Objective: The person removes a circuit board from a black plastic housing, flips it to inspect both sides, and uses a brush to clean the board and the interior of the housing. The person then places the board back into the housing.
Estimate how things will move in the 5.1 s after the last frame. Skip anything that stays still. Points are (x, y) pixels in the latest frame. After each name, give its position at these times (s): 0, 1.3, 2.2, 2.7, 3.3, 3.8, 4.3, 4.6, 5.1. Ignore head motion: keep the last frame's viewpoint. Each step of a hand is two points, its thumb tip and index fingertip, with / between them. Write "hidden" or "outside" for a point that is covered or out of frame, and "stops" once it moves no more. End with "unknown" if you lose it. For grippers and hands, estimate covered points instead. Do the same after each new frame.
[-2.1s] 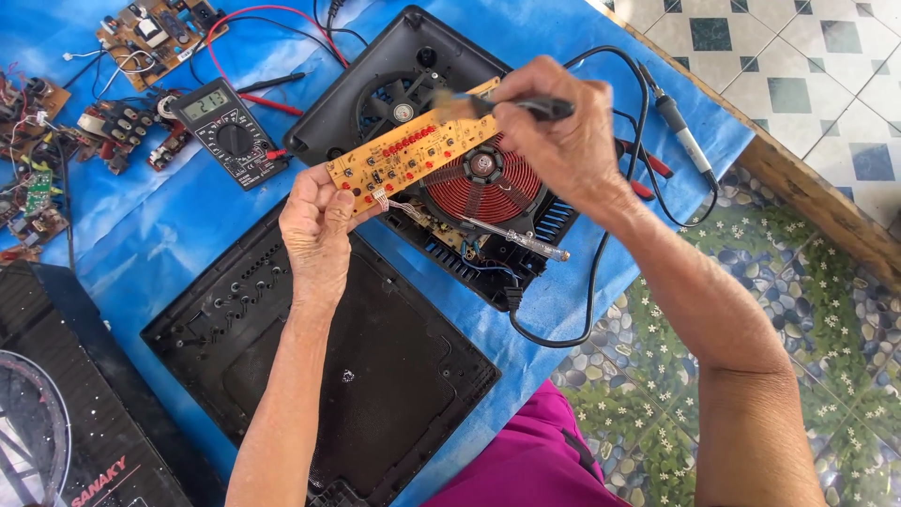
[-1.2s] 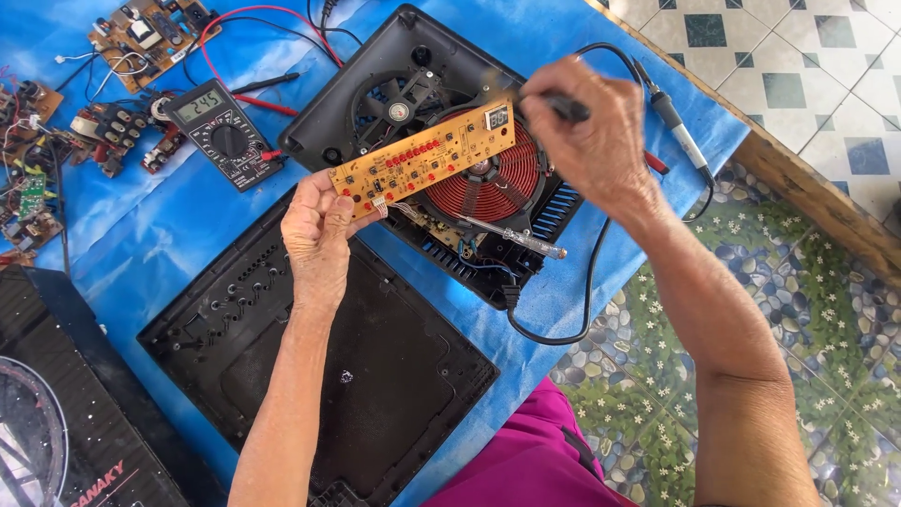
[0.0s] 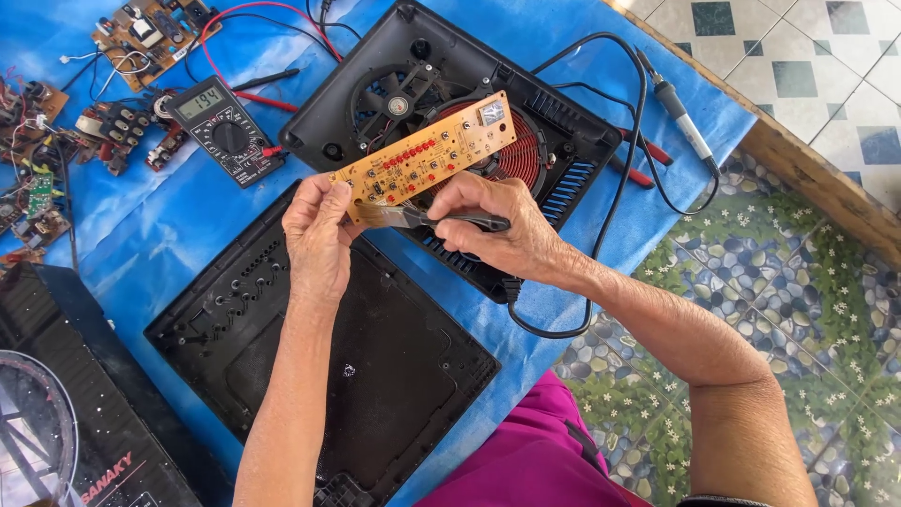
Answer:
long yellow and green circuit board: (422, 159) (421, 165) (422, 167) (424, 171) (457, 193) (453, 205) (440, 198) (439, 183) (443, 189)
black-handled paintbrush: (434, 218) (545, 165) (478, 198) (601, 130) (589, 241) (533, 225) (618, 216) (576, 238) (621, 193)
left hand: (340, 182)/(349, 179) (337, 184)/(344, 182) (340, 188)/(346, 185) (335, 200)/(336, 207) (357, 194)/(362, 191) (362, 200)/(368, 193) (344, 200)/(351, 195) stops
right hand: (436, 227)/(431, 218) (550, 171)/(544, 164) (489, 209)/(483, 199) (607, 128)/(611, 126) (586, 246)/(591, 240) (534, 236)/(534, 234) (623, 233)/(626, 230) (576, 245)/(575, 245) (621, 203)/(628, 205)

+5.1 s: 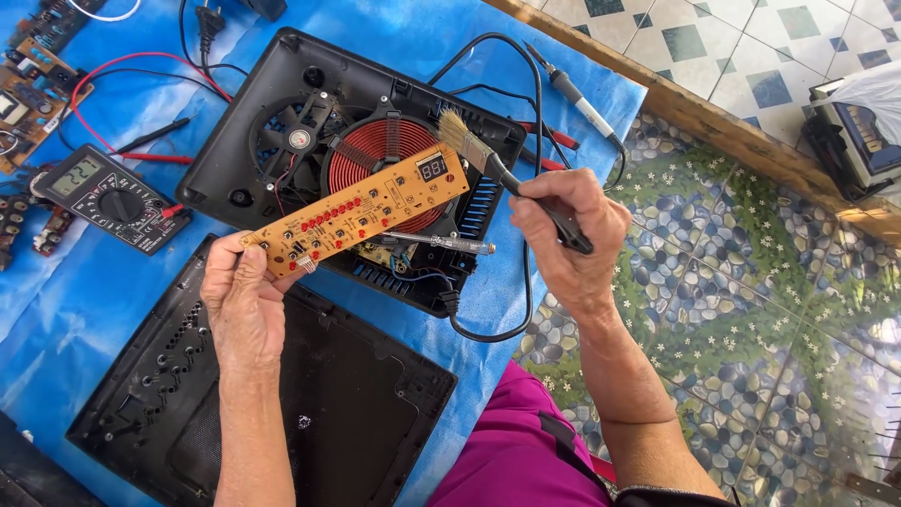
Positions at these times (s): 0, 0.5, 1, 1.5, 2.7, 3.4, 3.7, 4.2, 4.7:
black-handled paintbrush: (515, 184) (516, 222) (502, 255) (497, 239) (540, 215) (539, 213) (517, 207) (484, 256) (540, 219)
right hand: (517, 194)/(525, 194) (520, 232)/(524, 230) (506, 262)/(509, 263) (502, 244)/(505, 243) (551, 231)/(547, 231) (542, 222)/(545, 219) (520, 219)/(524, 214) (487, 265)/(488, 265) (549, 231)/(551, 229)

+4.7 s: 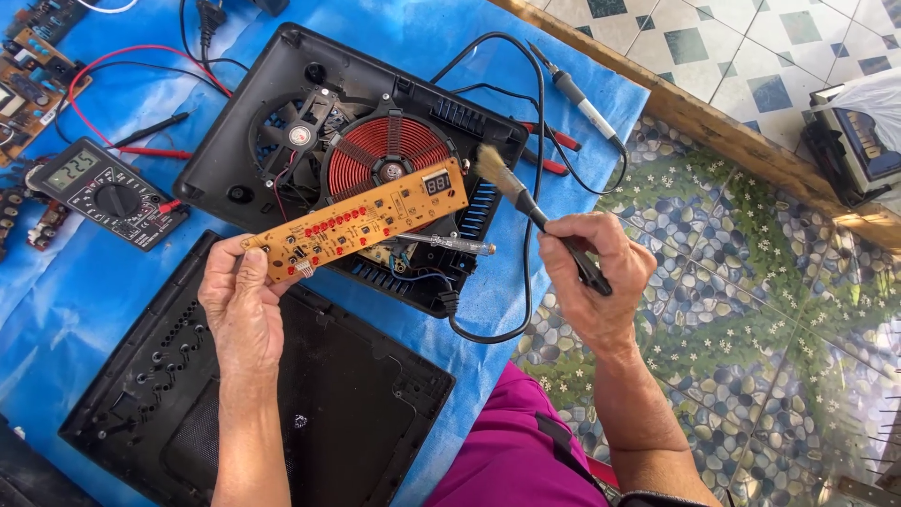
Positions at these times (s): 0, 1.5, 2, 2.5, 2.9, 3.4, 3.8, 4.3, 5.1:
long yellow and green circuit board: (356, 221) (354, 220) (346, 218) (354, 219) (351, 219) (351, 218) (319, 214) (316, 221) (288, 288)
black-handled paintbrush: (543, 221) (485, 222) (411, 240) (328, 276) (362, 291) (417, 278) (512, 198) (496, 199) (462, 252)
left hand: (252, 247)/(258, 241) (251, 246)/(261, 240) (240, 251)/(253, 244) (247, 250)/(264, 243) (242, 252)/(261, 243) (238, 251)/(255, 243) (203, 262)/(219, 254) (193, 271)/(207, 263) (135, 299)/(152, 256)
right hand: (551, 233)/(554, 232) (491, 238)/(492, 234) (422, 260)/(416, 257) (341, 299)/(331, 295) (381, 311)/(370, 305) (426, 297)/(420, 294) (525, 213)/(524, 210) (430, 178)/(424, 152) (399, 289)/(403, 290)

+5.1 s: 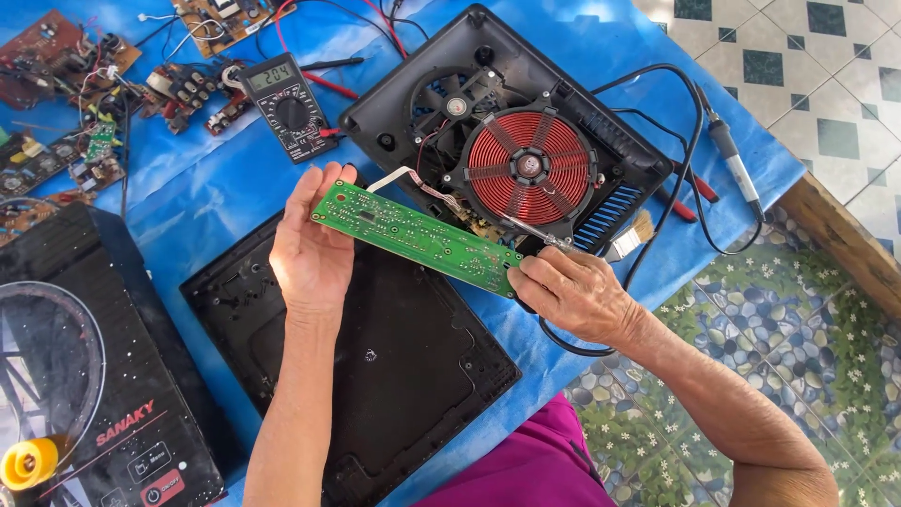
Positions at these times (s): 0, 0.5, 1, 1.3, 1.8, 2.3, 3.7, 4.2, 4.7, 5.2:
long yellow and green circuit board: (418, 239) (414, 244) (429, 197) (429, 186) (427, 149) (409, 142) (393, 138) (317, 190) (276, 186) (307, 166)
black-handled paintbrush: (591, 262) (586, 264) (615, 185) (599, 159) (577, 123) (551, 92) (509, 86) (434, 114) (443, 153) (457, 190)
left hand: (292, 203)/(316, 173) (306, 205)/(321, 179) (310, 223)/(339, 210) (315, 225)/(343, 226) (327, 229)/(336, 207) (340, 236)/(351, 221) (340, 222)/(313, 196) (363, 168)/(257, 134) (312, 150)/(200, 157) (306, 100)/(198, 79)
right hand: (520, 275)/(518, 278) (516, 277)/(517, 288) (543, 167)/(552, 167) (526, 145)/(539, 148) (513, 88)/(520, 98) (473, 68)/(478, 73) (402, 62)/(422, 80) (311, 130)/(311, 132) (296, 170)/(324, 176) (379, 216)/(378, 203)

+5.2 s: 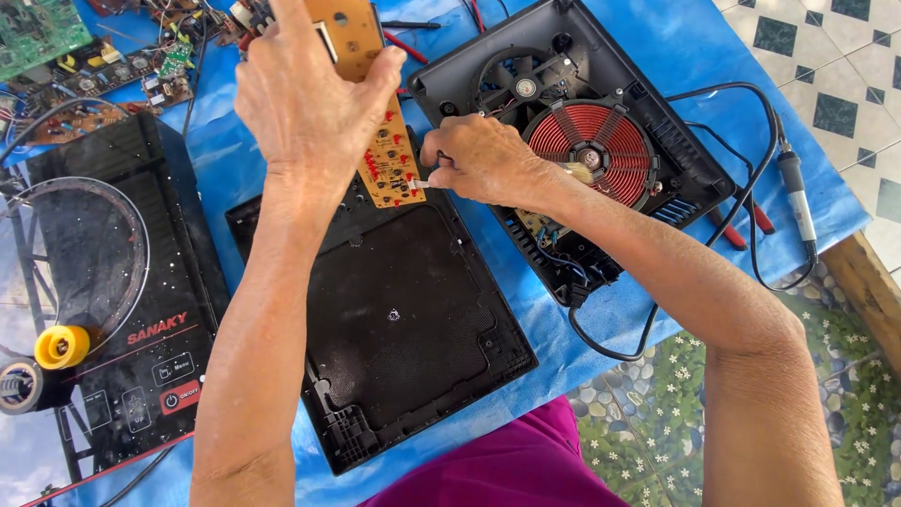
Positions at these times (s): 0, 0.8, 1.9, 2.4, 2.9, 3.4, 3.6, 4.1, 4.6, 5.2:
long yellow and green circuit board: (377, 113) (387, 113) (383, 94) (358, 101) (361, 136) (352, 155) (332, 160) (325, 180) (354, 219) (342, 178)
black-handled paintbrush: (514, 168) (497, 166) (507, 154) (521, 129) (525, 132) (519, 132) (497, 126) (473, 125) (470, 150) (461, 147)
left hand: (393, 44)/(301, 1) (378, 37)/outside (371, 42)/outside (359, 86)/(286, 29) (316, 169)/(271, 105) (306, 205)/(266, 145) (270, 169)/(260, 154) (235, 163)/(262, 220) (260, 226)/(281, 257) (334, 229)/(230, 178)
right hand: (432, 179)/(434, 166) (435, 170)/(448, 182) (428, 149)/(446, 151) (434, 130)/(442, 136) (462, 121)/(448, 141) (448, 130)/(442, 149) (417, 146)/(428, 151) (394, 150)/(411, 158) (392, 186)/(420, 186) (400, 147)/(408, 164)

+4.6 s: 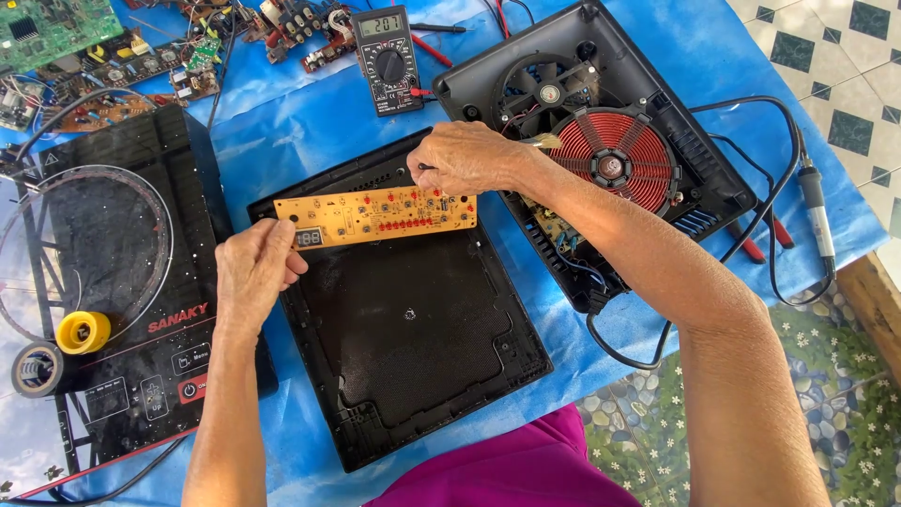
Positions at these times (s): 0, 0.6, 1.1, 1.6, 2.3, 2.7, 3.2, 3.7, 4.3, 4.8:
long yellow and green circuit board: (376, 215) (369, 174) (355, 133) (403, 119) (354, 192) (342, 159) (344, 171) (346, 172) (383, 227) (381, 220)
black-handled paintbrush: (493, 152) (485, 148) (493, 148) (526, 96) (478, 131) (482, 117) (470, 129) (468, 133) (472, 137) (506, 143)
left hand: (285, 219)/(303, 251) (363, 224)/(265, 169) (353, 164)/(353, 165) (372, 136)/(372, 155) (336, 169)/(350, 147) (216, 184)/(229, 163) (277, 191)/(261, 164) (273, 192)/(267, 177) (359, 266)/(337, 222) (319, 243)/(323, 237)
right hand: (414, 184)/(441, 185) (425, 147)/(432, 163) (427, 149)/(430, 157) (467, 65)/(430, 65) (425, 202)/(389, 145) (413, 191)/(395, 123) (410, 198)/(391, 146) (407, 186)/(396, 157) (399, 170)/(414, 168) (447, 182)/(456, 177)

